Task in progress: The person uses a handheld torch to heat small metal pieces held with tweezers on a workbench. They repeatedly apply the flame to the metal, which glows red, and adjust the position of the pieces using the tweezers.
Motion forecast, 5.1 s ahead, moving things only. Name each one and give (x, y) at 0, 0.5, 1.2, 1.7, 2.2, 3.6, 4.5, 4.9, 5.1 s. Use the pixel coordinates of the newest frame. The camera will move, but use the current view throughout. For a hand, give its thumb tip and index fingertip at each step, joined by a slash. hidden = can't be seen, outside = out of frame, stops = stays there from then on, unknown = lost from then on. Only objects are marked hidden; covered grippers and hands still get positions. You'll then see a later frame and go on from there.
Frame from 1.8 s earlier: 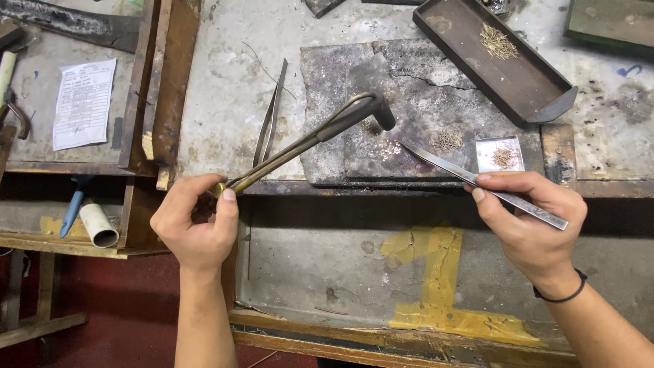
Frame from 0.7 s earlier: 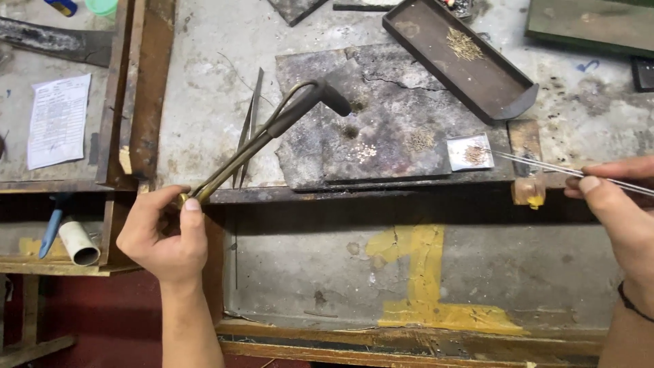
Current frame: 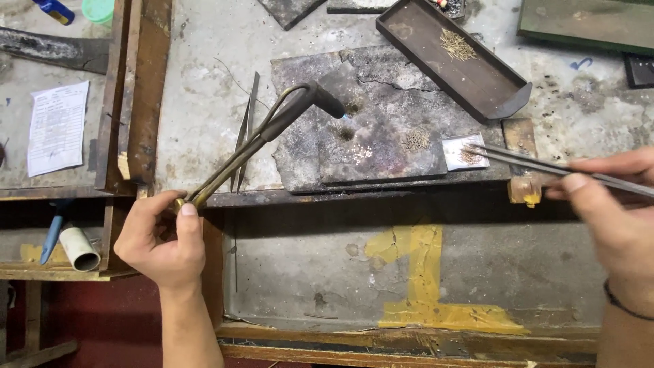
brass gas torch with black nozzle: (250, 147) (255, 146) (250, 142) (267, 152) stops
long steel tweezers: (564, 172) (515, 183) (467, 185) (429, 182) (427, 184) (430, 189) (425, 185) stops
left hand: (185, 204)/(183, 194) (186, 202)/(184, 193) (179, 203)/(176, 193) (196, 201)/(194, 193) stops
right hand: (568, 171)/(570, 161) (501, 179)/(508, 173) (462, 188)/(469, 175) (426, 191)/(432, 179) (423, 191)/(428, 180) (428, 195)/(431, 185) (422, 191)/(425, 183) stops

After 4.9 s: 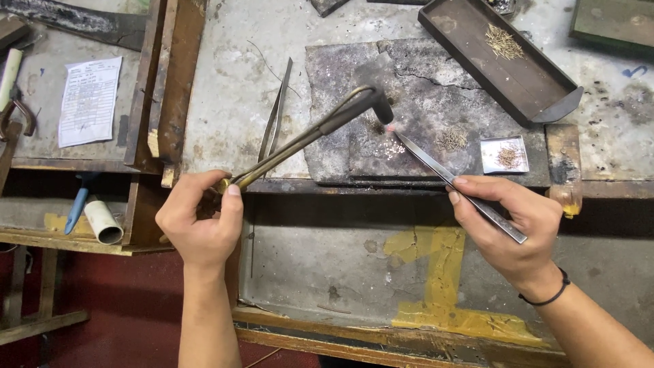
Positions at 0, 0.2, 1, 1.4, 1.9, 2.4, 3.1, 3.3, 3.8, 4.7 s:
brass gas torch with black nozzle: (302, 140) (304, 140) (283, 130) (282, 133) (283, 132) (290, 134) (291, 138) (296, 132) (315, 134) (321, 134)
long steel tweezers: (459, 186) (459, 185) (635, 199) (646, 193) outside (573, 192) (580, 201) (520, 191) (466, 183) (458, 184)
left hand: (228, 185)/(225, 176) (230, 186)/(229, 177) (214, 184)/(212, 174) (216, 185)/(213, 174) (212, 185)/(211, 174) (220, 187)/(216, 176) (218, 189)/(214, 177) (220, 184)/(219, 173) (242, 180)/(240, 170) (251, 179)/(248, 169)
right hand: (454, 193)/(459, 183) (454, 193)/(459, 183) (623, 189)/(633, 185) (628, 182)/(635, 180) (634, 180)/(644, 180) (563, 191)/(574, 187) (563, 194)/(573, 195) (517, 199)/(528, 187) (463, 191)/(469, 182) (460, 200)/(459, 191)

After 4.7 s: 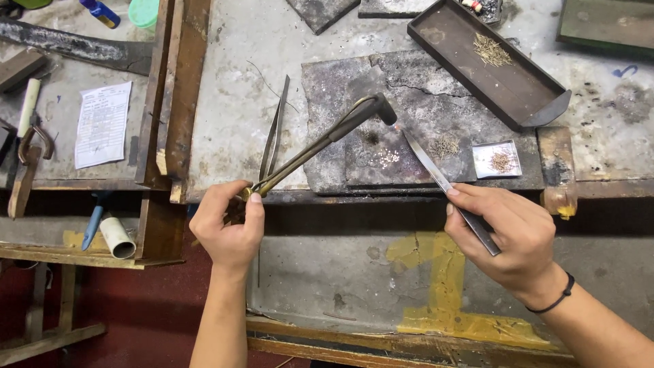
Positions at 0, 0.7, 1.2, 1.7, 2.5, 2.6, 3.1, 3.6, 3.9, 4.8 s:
brass gas torch with black nozzle: (317, 147) (314, 146) (314, 147) (317, 148) (286, 139) (284, 139) (277, 137) (271, 136) (274, 137) (276, 139)
long steel tweezers: (450, 190) (449, 189) (450, 190) (450, 189) (500, 212) (538, 205) (481, 174) (588, 193) (634, 188) (541, 204)
left hand: (252, 193)/(249, 184) (248, 193)/(246, 184) (248, 194)/(246, 184) (251, 194)/(249, 184) (226, 195)/(225, 184) (223, 196)/(220, 185) (217, 198)/(214, 187) stops
right hand: (453, 206)/(451, 197) (450, 201)/(448, 195) (452, 202)/(449, 194) (452, 201)/(450, 195) (492, 217)/(493, 206) (528, 211)/(531, 203) (486, 179)/(485, 173) (577, 189)/(579, 188) (643, 177)/(650, 188) (542, 206)/(547, 196)

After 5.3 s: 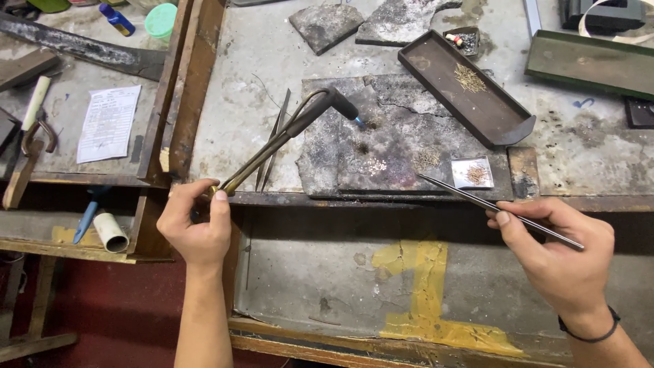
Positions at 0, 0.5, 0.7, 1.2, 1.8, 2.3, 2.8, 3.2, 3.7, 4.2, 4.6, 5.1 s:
brass gas torch with black nozzle: (278, 142) (278, 142) (274, 144) (282, 158) (277, 150) (280, 150) (281, 152) (283, 151) (286, 151) (292, 164) (303, 170) (312, 161)
long steel tweezers: (499, 211) (502, 209) (501, 212) (486, 209) (477, 214) (445, 210) (448, 204) (448, 212) (456, 209) (491, 194) (481, 193) (474, 194)
left hand: (218, 192)/(215, 182) (215, 192)/(214, 183) (213, 193)/(212, 184) (216, 195)/(216, 187) (217, 197)/(216, 187) (220, 191)/(218, 183) (218, 194)/(217, 186) (218, 195)/(217, 185) (221, 194)/(220, 184) (224, 197)/(223, 188) (233, 199)/(232, 191) (243, 195)/(241, 187)
right hand: (500, 214)/(503, 212) (507, 211)/(509, 208) (505, 211)/(507, 208) (488, 220)/(495, 216) (474, 221)/(476, 211) (446, 224)/(448, 211) (452, 215)/(456, 206) (451, 220)/(455, 210) (459, 217)/(464, 210) (496, 195)/(498, 191) (485, 196)/(488, 190) (478, 200)/(482, 193)

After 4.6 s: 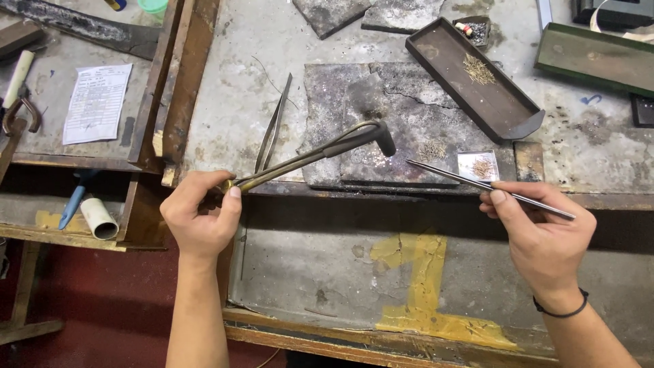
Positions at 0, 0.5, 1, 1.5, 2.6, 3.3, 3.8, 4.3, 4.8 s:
brass gas torch with black nozzle: (307, 158) (316, 149) (321, 151) (315, 147) (317, 148) (318, 149) (293, 138) (285, 137) (285, 140)
long steel tweezers: (489, 188) (483, 189) (481, 191) (479, 189) (476, 188) (478, 187) (480, 189) (605, 196) (601, 192)
left hand: (233, 187)/(231, 179) (243, 182)/(241, 174) (249, 182)/(248, 175) (245, 182)/(244, 173) (246, 181)/(244, 173) (246, 182)/(245, 174) (229, 180)/(228, 171) (219, 180)/(217, 170) (220, 181)/(217, 171)
right hand: (495, 191)/(497, 185) (487, 195)/(491, 188) (485, 197)/(489, 190) (481, 197)/(485, 190) (478, 194)/(482, 188) (480, 191)/(483, 186) (483, 193)/(487, 188) (610, 191)/(614, 187) (597, 187)/(602, 186)

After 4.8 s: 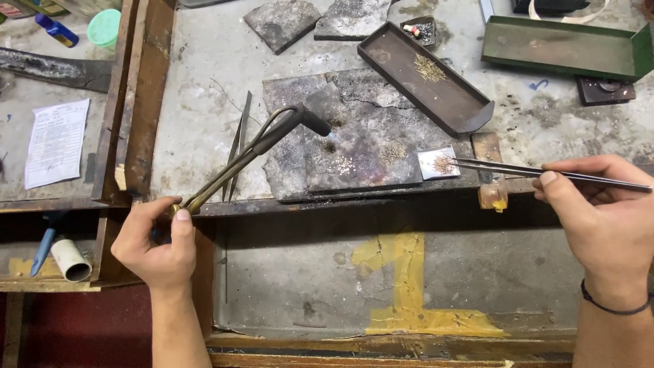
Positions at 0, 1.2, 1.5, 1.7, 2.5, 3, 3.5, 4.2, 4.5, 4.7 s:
brass gas torch with black nozzle: (244, 159) (258, 166) (259, 165) (257, 165) (272, 177) (272, 176) (272, 177) (258, 174) (264, 176) (269, 177)
long steel tweezers: (550, 175) (487, 192) (482, 184) (484, 188) (444, 199) (438, 202) (434, 201) (441, 191) stops
left hand: (180, 209)/(178, 199) (190, 210)/(189, 200) (189, 210)/(187, 200) (188, 211)/(187, 201) (197, 213)/(195, 205) (199, 213)/(197, 204) (199, 212)/(196, 204) (184, 213)/(182, 205) (189, 213)/(188, 205) (194, 213)/(192, 205)
right hand: (546, 170)/(550, 169) (486, 192)/(489, 190) (483, 188)/(488, 184) (481, 190)/(486, 185) (447, 211)/(448, 203) (443, 211)/(444, 205) (439, 212)/(439, 204) (446, 195)/(448, 191) (444, 197)/(447, 192) (442, 199)/(445, 194)

